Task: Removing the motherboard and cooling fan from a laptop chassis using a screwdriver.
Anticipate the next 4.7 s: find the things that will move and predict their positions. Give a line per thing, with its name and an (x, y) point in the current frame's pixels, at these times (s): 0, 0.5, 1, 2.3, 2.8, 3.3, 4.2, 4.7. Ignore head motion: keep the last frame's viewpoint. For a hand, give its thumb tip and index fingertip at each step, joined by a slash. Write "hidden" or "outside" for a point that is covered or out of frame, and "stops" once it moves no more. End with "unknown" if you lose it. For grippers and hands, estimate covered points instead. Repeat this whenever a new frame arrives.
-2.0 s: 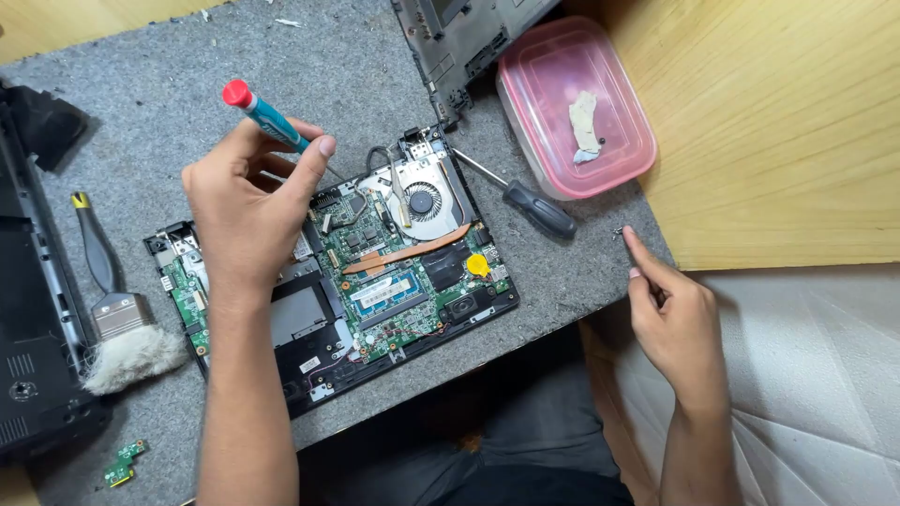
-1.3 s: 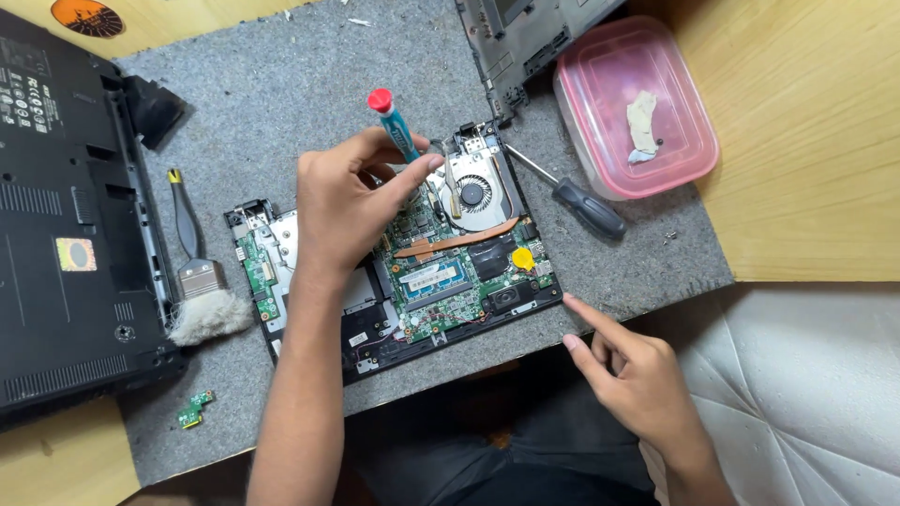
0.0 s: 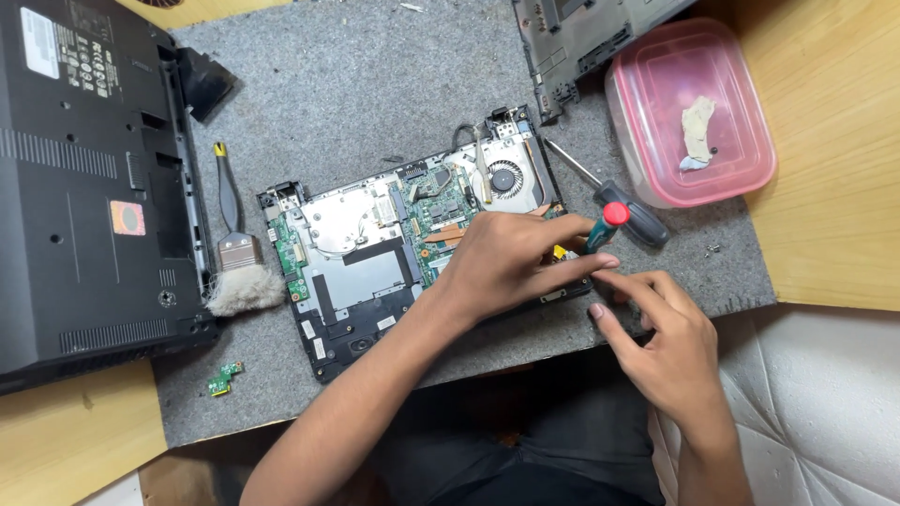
teal precision screwdriver with red cap: (598, 238) (599, 238) (602, 243) (610, 254) hidden hidden hidden (601, 237)
left hand: (606, 262)/(585, 241) (605, 267)/(587, 239) (602, 270)/(582, 243) (610, 277)/(593, 256) (585, 259)/(574, 240) (586, 255)/(578, 234) (568, 251)/(574, 241) (576, 258)/(572, 241)
right hand: (597, 310)/(597, 274) (602, 309)/(597, 275) (604, 308)/(603, 281) (685, 240)/(645, 175) (547, 213)/(526, 211) (563, 209)/(531, 203) (538, 218)/(511, 193) (537, 227)/(516, 198)

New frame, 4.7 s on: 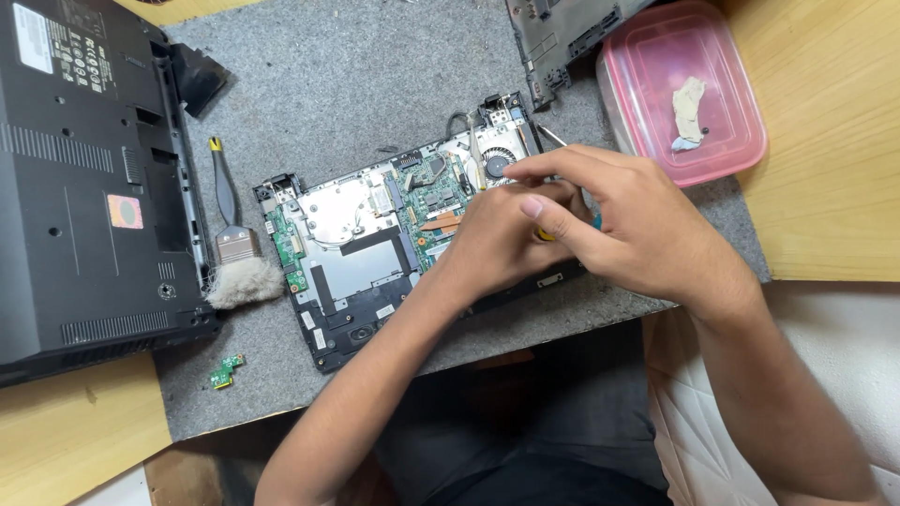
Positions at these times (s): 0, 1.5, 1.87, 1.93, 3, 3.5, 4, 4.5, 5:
teal precision screwdriver with red cap: (593, 215) hidden hidden hidden hidden hidden (591, 225) (574, 202) (574, 196)
left hand: (570, 239)/(566, 222) (587, 234)/(587, 232) (570, 235)/(568, 220) (566, 231)/(573, 219) (557, 258)/(577, 237) (549, 249)/(570, 228) (596, 245)/(595, 232) (590, 220)/(592, 202) (577, 212)/(583, 195)
right hand: (529, 204)/(508, 178) (550, 167)/(528, 151) (535, 163)/(523, 140) (535, 163)/(522, 141) (497, 209)/(485, 182) (524, 190)/(514, 173) (722, 213)/(650, 183) (591, 253)/(591, 242) (574, 258)/(574, 249)

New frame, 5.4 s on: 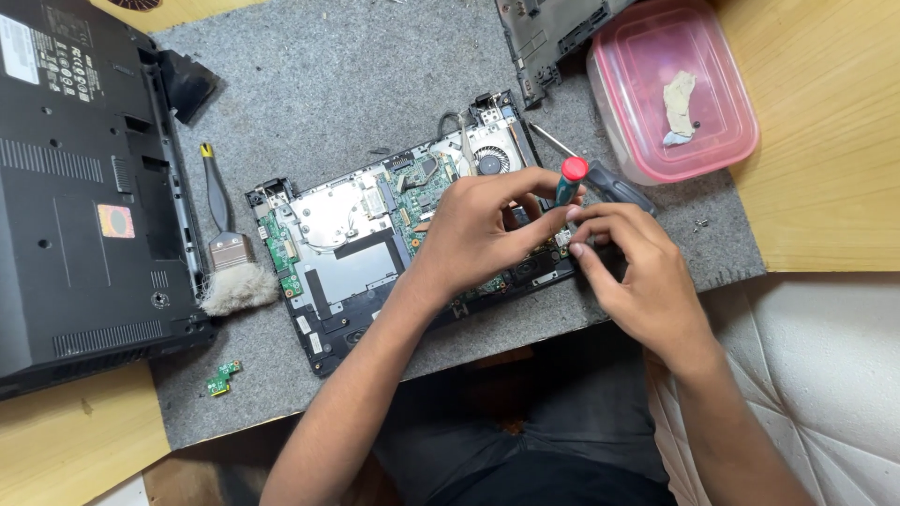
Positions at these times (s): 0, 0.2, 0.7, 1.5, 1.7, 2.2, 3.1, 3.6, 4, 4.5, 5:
teal precision screwdriver with red cap: (564, 194) (564, 194) (563, 197) (569, 201) (568, 200) (579, 213) (573, 204) (548, 191) (401, 106) (553, 148) (523, 144)
left hand: (566, 214)/(573, 196) (566, 215)/(573, 195) (567, 214)/(576, 196) (566, 218)/(577, 200) (568, 217)/(575, 200) (580, 229)/(588, 212) (582, 222)/(576, 207) (567, 207)/(565, 187) (429, 115)/(420, 96) (567, 170)/(568, 151) (529, 167)/(529, 143)
right hand: (576, 242)/(575, 238) (579, 245)/(576, 239) (569, 245)/(573, 244) (571, 256)/(569, 252) (592, 258)/(587, 255) (718, 236)/(719, 231) (710, 237)/(722, 203) (702, 259)/(728, 224) (565, 285)/(588, 243) (564, 286)/(580, 254) (524, 305)/(547, 218)

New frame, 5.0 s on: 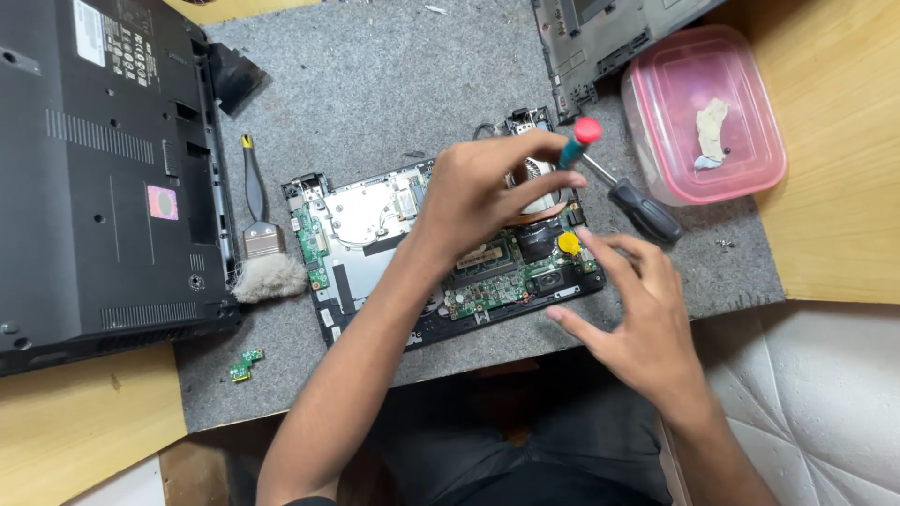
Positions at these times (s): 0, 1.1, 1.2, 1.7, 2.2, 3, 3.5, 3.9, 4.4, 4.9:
teal precision screwdriver with red cap: (568, 157) (531, 130) (512, 106) (463, 82) (429, 78) (541, 189) (448, 87) (456, 92) (475, 112) (474, 97)
open laptop chassis with motherboard and fan: (446, 236) (447, 251) (447, 248) (448, 255) (453, 251) stops
left hand: (573, 179)/(574, 156) (548, 161)/(538, 138) (534, 139)/(526, 119) (483, 108)/(474, 95) (451, 102)/(446, 99) (548, 223)/(541, 219) (470, 115)/(468, 107) (478, 116)/(467, 114) (491, 137)/(469, 132) (477, 121)/(462, 118)
right hand: (552, 313)/(582, 230) (544, 314)/(582, 228) (544, 313)/(583, 225) (558, 270)/(586, 248) (572, 254)/(587, 234) (598, 280)/(607, 255) (599, 284)/(600, 262) stops

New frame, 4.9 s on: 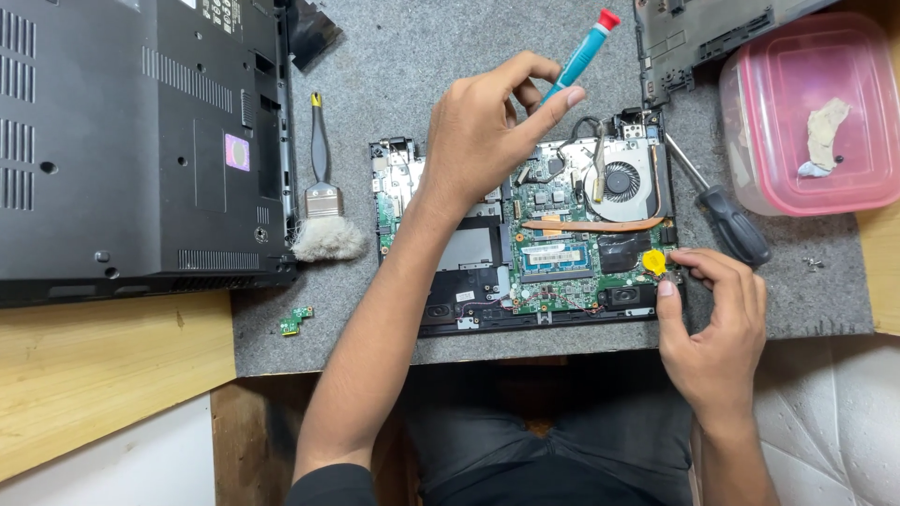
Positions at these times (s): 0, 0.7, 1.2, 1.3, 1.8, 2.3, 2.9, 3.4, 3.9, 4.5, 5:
teal precision screwdriver with red cap: (575, 67) (545, 53) (494, 101) (497, 101) (618, 42) (692, 141) (704, 166) (725, 182) (712, 174) (721, 191) (732, 193)
left hand: (576, 94)/(557, 91) (545, 79)/(539, 83) (485, 117)/(478, 104) (489, 116)/(484, 101) (636, 80)/(631, 64) (692, 173)/(688, 148) (698, 188)/(706, 165) (698, 196)/(725, 176) (691, 193)/(716, 171) (713, 219)/(715, 180) (713, 224)/(712, 203)
right hand: (672, 281)/(677, 259) (675, 289)/(681, 266) (690, 282)/(686, 268) (695, 283)/(690, 270) (744, 270)/(733, 269) (744, 261)/(731, 258) (738, 261)/(727, 259) (738, 260)/(728, 258) (738, 260)/(725, 258) (786, 234)/(801, 194) (714, 211)/(757, 173)

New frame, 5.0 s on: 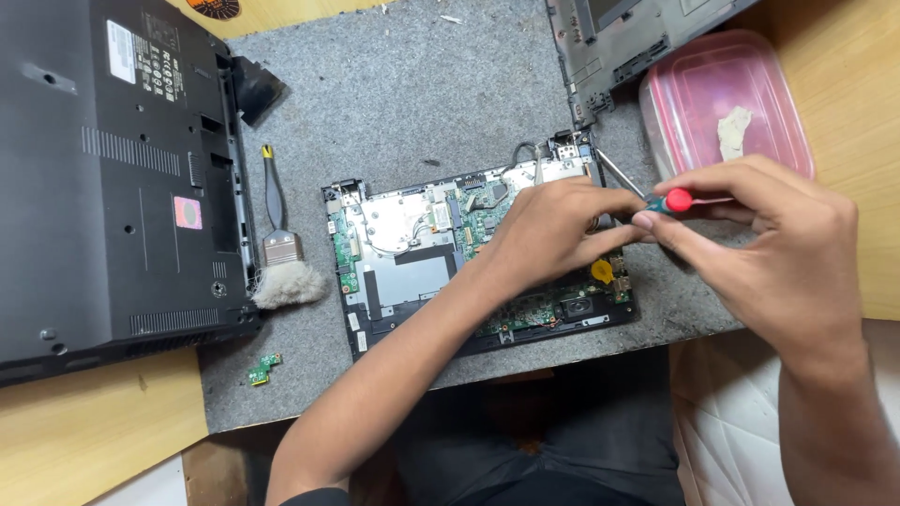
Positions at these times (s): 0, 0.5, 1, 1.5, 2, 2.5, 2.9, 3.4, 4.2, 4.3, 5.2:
teal precision screwdriver with red cap: (654, 205) (657, 207) (673, 204) (737, 239) (668, 424) (707, 394) (692, 391) (698, 387) (693, 385) (696, 385) (665, 334)
left hand: (645, 234)/(643, 214) (641, 233)/(636, 221) (647, 225)/(666, 183) (636, 246)/(643, 240) (724, 223)/(706, 235) (745, 220)/(740, 217) (759, 202)/(746, 215) (743, 212)/(721, 229) (781, 239)/(769, 244) (791, 242)/(786, 245) (562, 326)/(602, 235)
right hand: (637, 224)/(667, 187) (655, 236)/(674, 165) (680, 204)/(704, 177) (766, 235)/(806, 216) (698, 429)/(696, 419) (738, 400)/(739, 392) (717, 396)/(718, 386) (727, 389)/(726, 380) (719, 386)/(716, 377) (724, 387)/(722, 378) (692, 308)/(684, 303)

